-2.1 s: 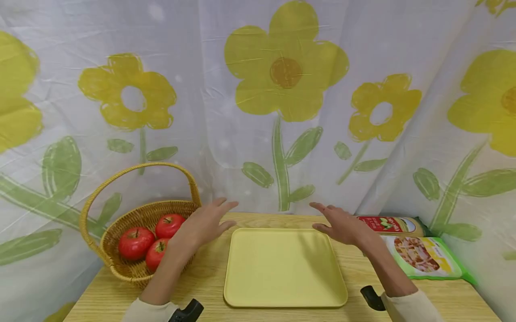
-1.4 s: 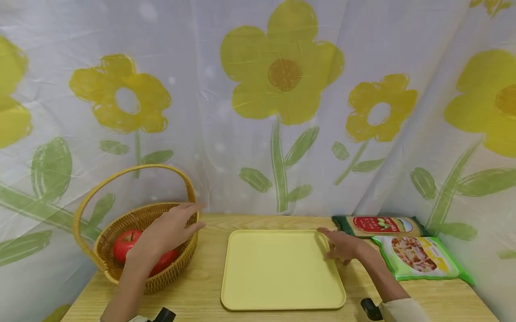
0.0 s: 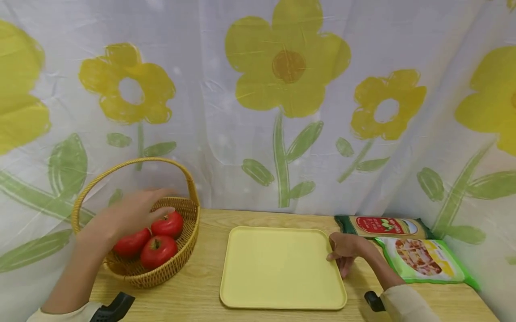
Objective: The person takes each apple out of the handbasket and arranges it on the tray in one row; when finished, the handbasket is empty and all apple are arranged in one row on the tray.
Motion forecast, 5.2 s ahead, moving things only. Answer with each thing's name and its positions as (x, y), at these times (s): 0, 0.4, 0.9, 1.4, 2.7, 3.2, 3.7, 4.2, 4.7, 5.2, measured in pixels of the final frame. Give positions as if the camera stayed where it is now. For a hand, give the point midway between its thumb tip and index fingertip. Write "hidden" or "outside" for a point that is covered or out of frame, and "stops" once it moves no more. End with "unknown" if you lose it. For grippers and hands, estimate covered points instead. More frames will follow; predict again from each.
red apple: (160, 253) (160, 253) (160, 253) (160, 253) (157, 250) (158, 248) (156, 244) (157, 232) (162, 230) (165, 230)
left hand: (175, 202) (166, 189) (157, 193) (161, 214) (166, 241) (168, 247) (167, 242) (170, 230) (175, 228) (181, 227)

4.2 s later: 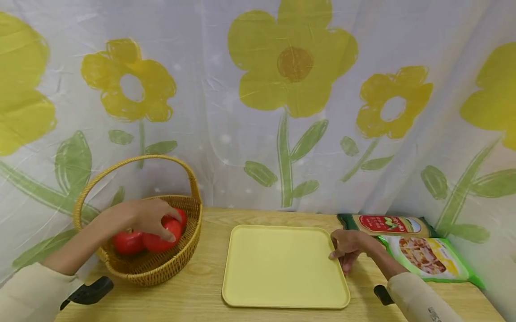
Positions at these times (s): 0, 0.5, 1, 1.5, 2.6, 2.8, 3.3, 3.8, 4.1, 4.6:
red apple: (161, 234) (166, 233) (171, 233) (190, 231) (241, 232) (250, 232) (270, 237) (291, 243) (299, 245) (305, 251)
left hand: (174, 231) (179, 229) (185, 228) (201, 227) (247, 228) (257, 229) (276, 234) (296, 241) (303, 244) (308, 249)

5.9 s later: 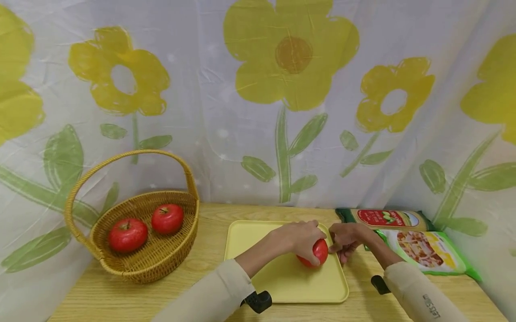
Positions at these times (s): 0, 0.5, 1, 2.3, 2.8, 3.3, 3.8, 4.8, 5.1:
left hand: (314, 250) (313, 246) (313, 243) (332, 244) (333, 241) (323, 228) (310, 212) (230, 195) (210, 196)

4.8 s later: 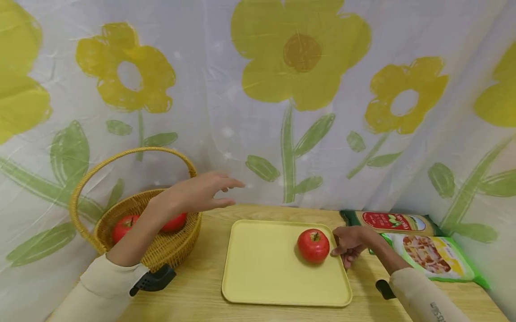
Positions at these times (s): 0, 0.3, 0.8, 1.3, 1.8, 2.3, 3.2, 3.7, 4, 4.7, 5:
red apple: (173, 219) (173, 219) (173, 219) (173, 219) (172, 215) (170, 216) (166, 212) (167, 216) (171, 220) (195, 223) (209, 226)
left hand: (234, 194) (214, 195) (188, 194) (178, 196) (180, 210) (177, 213) (174, 208) (175, 215) (180, 217) (201, 220) (213, 223)

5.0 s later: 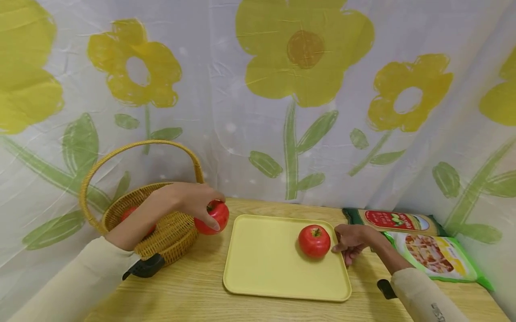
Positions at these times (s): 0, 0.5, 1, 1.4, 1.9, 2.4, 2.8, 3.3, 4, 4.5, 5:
red apple: (211, 217) (237, 224) (252, 228) (259, 228) (264, 229) (271, 232) (277, 233) (280, 237) stops
left hand: (215, 216) (240, 225) (253, 229) (260, 229) (267, 230) (271, 234) (276, 235) (280, 239) (279, 239) (280, 238) (283, 235)

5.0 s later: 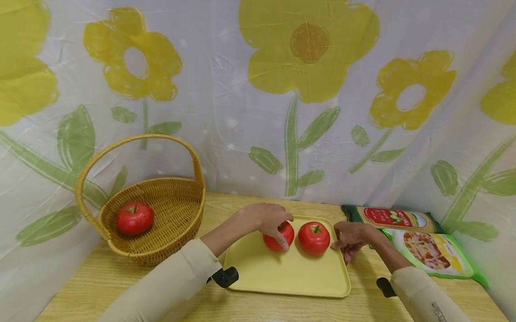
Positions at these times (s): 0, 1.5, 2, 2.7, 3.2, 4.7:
left hand: (283, 232) (271, 217) (262, 214) (249, 207) (233, 201) (181, 195)

